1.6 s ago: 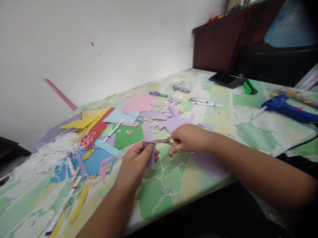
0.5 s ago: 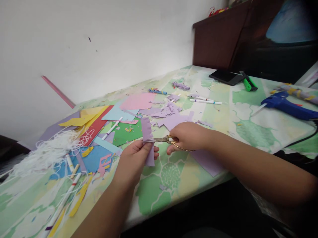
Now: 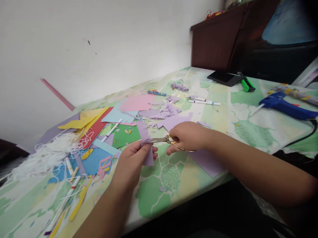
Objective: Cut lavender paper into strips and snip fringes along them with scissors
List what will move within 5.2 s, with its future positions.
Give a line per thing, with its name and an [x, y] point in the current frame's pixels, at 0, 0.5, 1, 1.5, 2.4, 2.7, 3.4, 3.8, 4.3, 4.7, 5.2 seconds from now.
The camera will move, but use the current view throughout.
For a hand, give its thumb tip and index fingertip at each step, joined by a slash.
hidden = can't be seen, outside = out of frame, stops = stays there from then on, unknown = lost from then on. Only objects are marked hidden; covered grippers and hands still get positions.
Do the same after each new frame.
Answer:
left hand: [151, 143]/[153, 144] [153, 143]/[155, 145] [152, 144]/[154, 146] [153, 144]/[155, 148] [153, 145]/[156, 148] [152, 145]/[155, 149] [153, 146]/[154, 150] [152, 146]/[153, 151] [149, 144]/[151, 151] [152, 145]/[154, 155] [152, 144]/[155, 150]

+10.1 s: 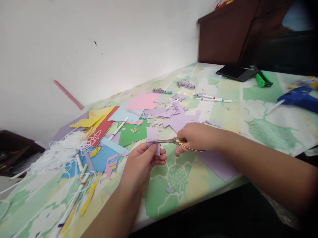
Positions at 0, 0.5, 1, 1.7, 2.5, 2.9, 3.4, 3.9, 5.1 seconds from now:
left hand: [158, 144]/[161, 146] [154, 142]/[157, 145] [157, 144]/[160, 147] [154, 143]/[157, 145] [156, 144]/[158, 148] [153, 143]/[156, 147] [154, 145]/[157, 149] [153, 148]/[156, 153] [155, 144]/[159, 149]
right hand: [176, 154]/[187, 147] [177, 154]/[188, 147] [176, 156]/[188, 148] [177, 155]/[188, 146] [175, 158]/[189, 149] [175, 155]/[189, 144] [176, 159]/[187, 149] [175, 162]/[186, 151] [174, 157]/[187, 147]

